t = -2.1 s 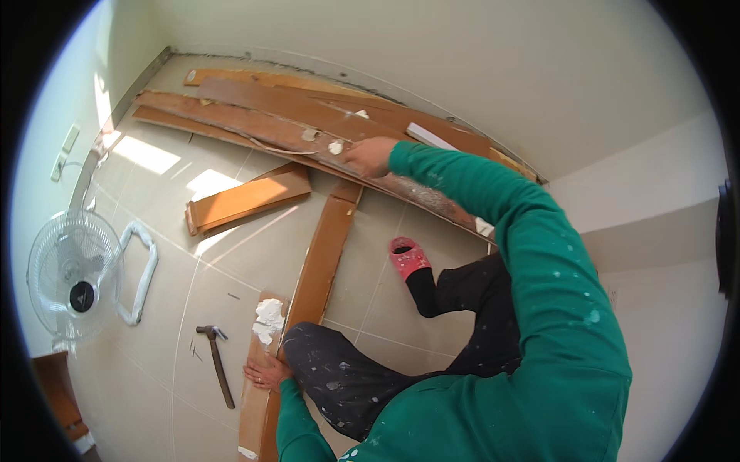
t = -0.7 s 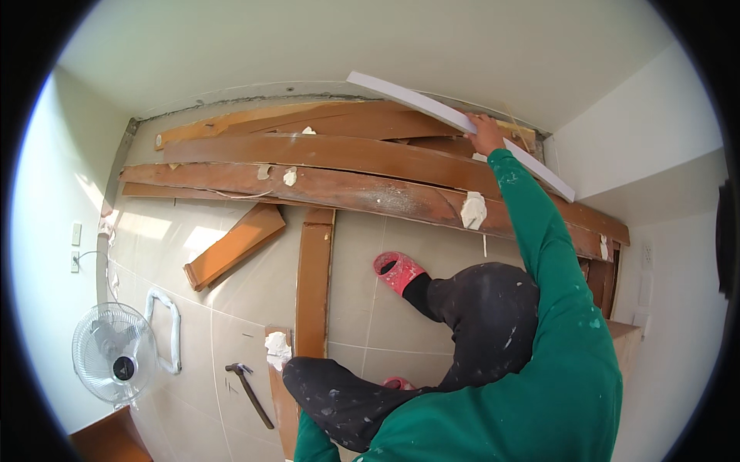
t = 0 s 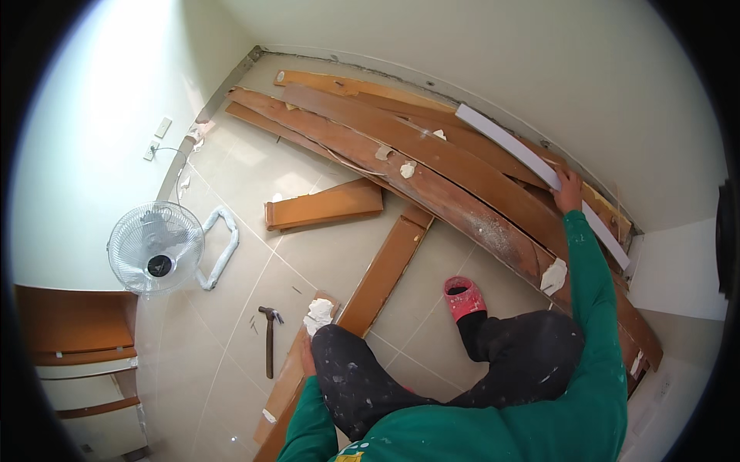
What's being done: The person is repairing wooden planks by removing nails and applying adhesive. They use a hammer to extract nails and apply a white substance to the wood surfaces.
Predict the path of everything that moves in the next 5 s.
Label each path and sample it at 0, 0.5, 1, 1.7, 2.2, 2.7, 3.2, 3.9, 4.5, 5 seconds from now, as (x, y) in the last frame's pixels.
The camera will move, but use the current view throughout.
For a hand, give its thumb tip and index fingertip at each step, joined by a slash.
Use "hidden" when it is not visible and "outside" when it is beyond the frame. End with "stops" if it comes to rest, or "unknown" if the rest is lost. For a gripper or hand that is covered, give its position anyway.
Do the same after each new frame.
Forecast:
white trim strip: (553, 179) (513, 227) stops
brown plank with three white patches: (445, 156) (450, 159) (466, 159) (436, 159) (383, 221) (345, 287) (346, 308) (350, 315) (342, 314) (352, 307)
left hand: (321, 348)/(307, 342) (300, 314)/(290, 307) (358, 236)/(363, 233) (396, 139)/(399, 138) (390, 233)/(396, 221) (327, 311)/(333, 298) (331, 327)/(337, 315) (313, 367)/(320, 365) (293, 375)/(286, 377) (275, 348)/(269, 346)
right hand: (553, 190)/(557, 166) (519, 215)/(532, 191) (533, 202)/(539, 188) (537, 230)/(538, 212) (563, 239)/(548, 193) (453, 188)/(412, 173) (406, 223)/(374, 213) (415, 250)/(382, 222) (384, 291)/(344, 273) (391, 274)/(359, 259)

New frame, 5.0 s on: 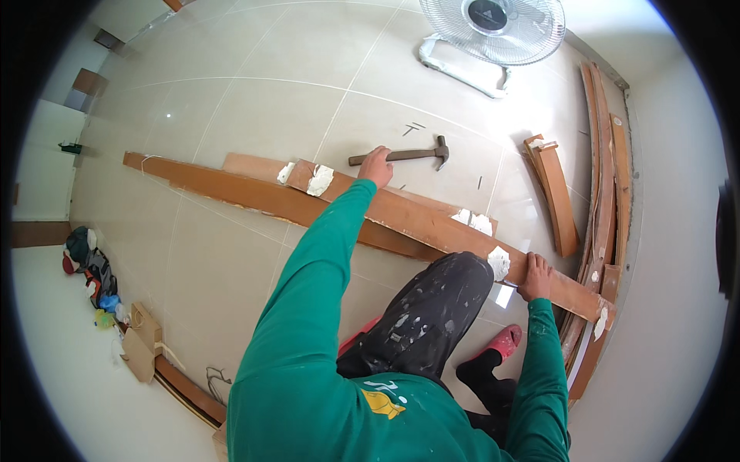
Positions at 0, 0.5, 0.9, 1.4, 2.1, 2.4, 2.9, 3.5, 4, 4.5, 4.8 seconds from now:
claw hammer: (402, 155) (411, 153) (298, 149) (271, 178) (285, 173) (283, 173) (287, 190) (300, 196) (292, 189) stops
left hand: (390, 163)/(387, 154) (400, 160)/(393, 152) (295, 162)/(287, 157) (271, 188)/(267, 183) (279, 183)/(277, 172) (276, 183)/(274, 172) (295, 192)/(294, 188) (308, 199)/(303, 183) (295, 197)/(295, 192) (292, 186)/(292, 186) (291, 186)/(290, 189)

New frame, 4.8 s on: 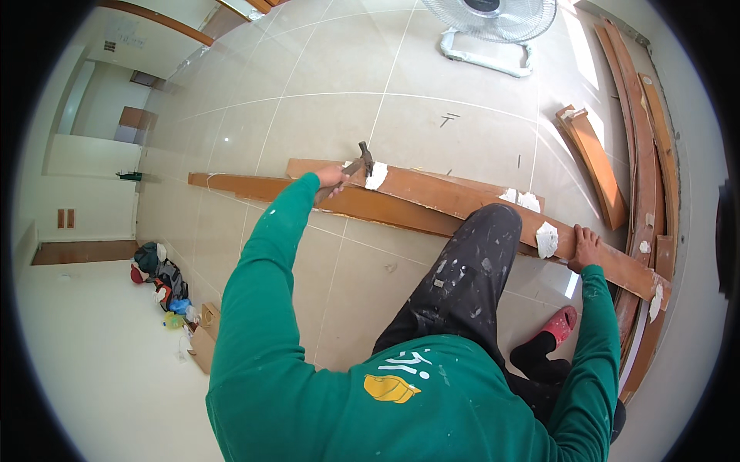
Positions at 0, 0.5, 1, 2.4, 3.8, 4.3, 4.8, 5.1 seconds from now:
brown plank with three white patches: (506, 211) (507, 213) (509, 211) (512, 209) (511, 216) (502, 209) (485, 198) (490, 196)
claw hammer: (346, 173) (346, 163) (366, 168) (383, 211) (464, 143) stops
left hand: (349, 175)/(348, 178) (343, 171)/(343, 173) (363, 177)/(358, 174) (396, 225)/(391, 215) (451, 144)/(451, 145) (493, 203)/(500, 183) (493, 215)/(508, 194) (478, 205)/(498, 189)
right hand: (574, 259)/(578, 225) (574, 260)/(578, 226) (576, 259)/(579, 226) (578, 255)/(578, 222) (579, 263)/(578, 230) (569, 261)/(564, 229) (551, 241)/(545, 240) (542, 238)/(534, 225)

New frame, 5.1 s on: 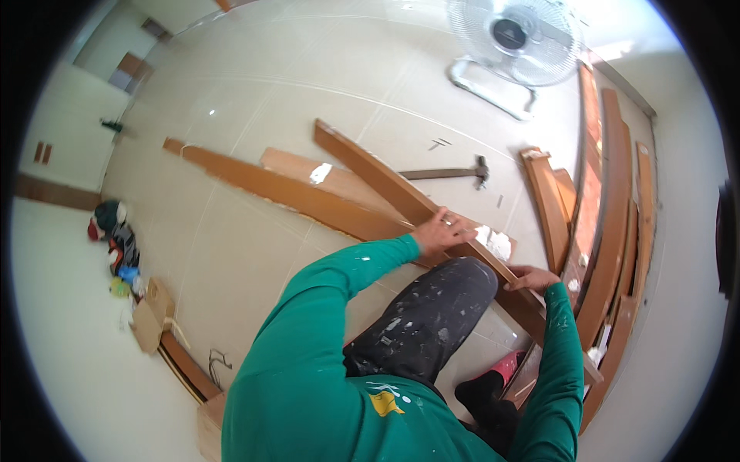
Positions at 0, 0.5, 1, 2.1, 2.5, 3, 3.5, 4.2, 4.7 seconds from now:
brown plank with three white patches: (462, 237) (436, 230) (386, 230) (371, 233) (335, 209) stops
long worn reddish-brown plank: (571, 295) (571, 295) (571, 295) (571, 295) (571, 295) (610, 340) (591, 330) (612, 345) (653, 358)
left hand: (447, 243)/(473, 231) (374, 218)/(404, 190) (306, 219)/(332, 191) (298, 220)/(320, 191) (320, 220)/(326, 188) (403, 212)/(409, 194) (569, 251)/(553, 248) (590, 266)/(588, 261) (646, 250)/(644, 243)
right hand: (507, 290)/(502, 274) (547, 315)/(561, 262) (481, 279)/(491, 246) (490, 298)/(506, 259) (537, 383)/(566, 365) (509, 364)/(550, 361) (505, 372)/(540, 360) (517, 392)/(555, 374) (548, 417)/(598, 394)

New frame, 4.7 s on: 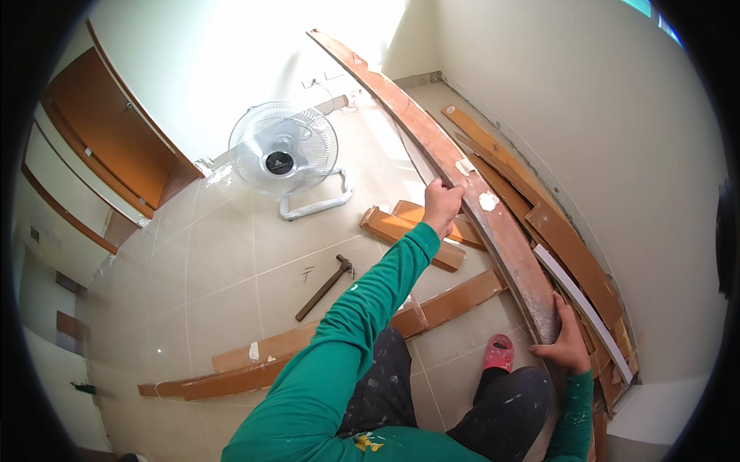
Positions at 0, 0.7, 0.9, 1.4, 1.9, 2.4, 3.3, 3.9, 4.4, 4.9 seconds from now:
long worn reddish-brown plank: (504, 237) (417, 242) (380, 235) (327, 250) (323, 313) (339, 330) (361, 313) stops
left hand: (464, 187)/(459, 184) (283, 149)/(295, 143) (239, 157)/(256, 155) (196, 216)/(205, 207) (210, 313)/(216, 301) (260, 354)/(261, 347) (315, 329)/(314, 327) (318, 334)/(322, 336) (310, 447)/(288, 461) (310, 441)/(284, 459)
right hand: (534, 352)/(558, 293) (482, 354)/(504, 270) (435, 343)/(449, 259) (421, 325)/(411, 243) (401, 346)/(370, 291) (405, 343)/(366, 302) (426, 310)/(392, 284) (429, 310)/(398, 284) (396, 285)/(384, 272) (333, 287)/(320, 284)

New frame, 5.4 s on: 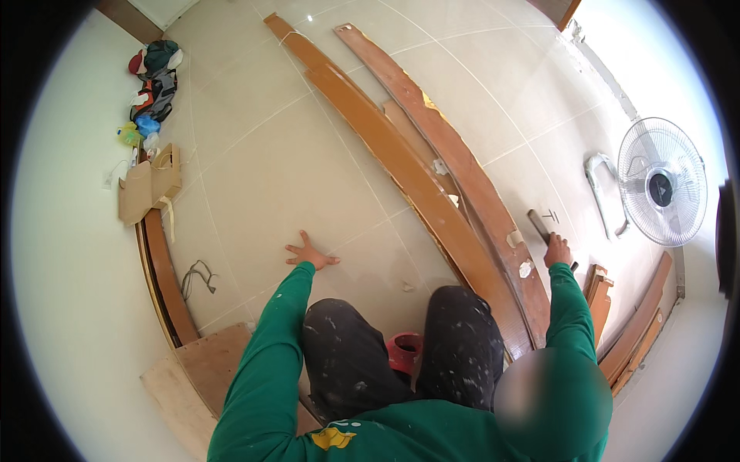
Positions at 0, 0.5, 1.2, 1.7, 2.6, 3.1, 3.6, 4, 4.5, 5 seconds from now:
claw hammer: (552, 240) (559, 155) (544, 168) (566, 196) (412, 60) (393, 70) (387, 79) (394, 73) (393, 76) (414, 125)
left hand: (339, 262)/(296, 232) (324, 265)/(297, 237) (485, 162)/(486, 168) (525, 192)/(519, 195) (405, 92)/(397, 78) stops
right hand: (552, 248)/(553, 237) (551, 142)/(558, 140) (547, 136)/(552, 141) (560, 173)/(562, 175) (394, 55)/(403, 65) (376, 67)/(385, 74) (367, 77)/(376, 78) (372, 67)/(381, 70) (377, 72)/(377, 72) (396, 127)/(397, 120)

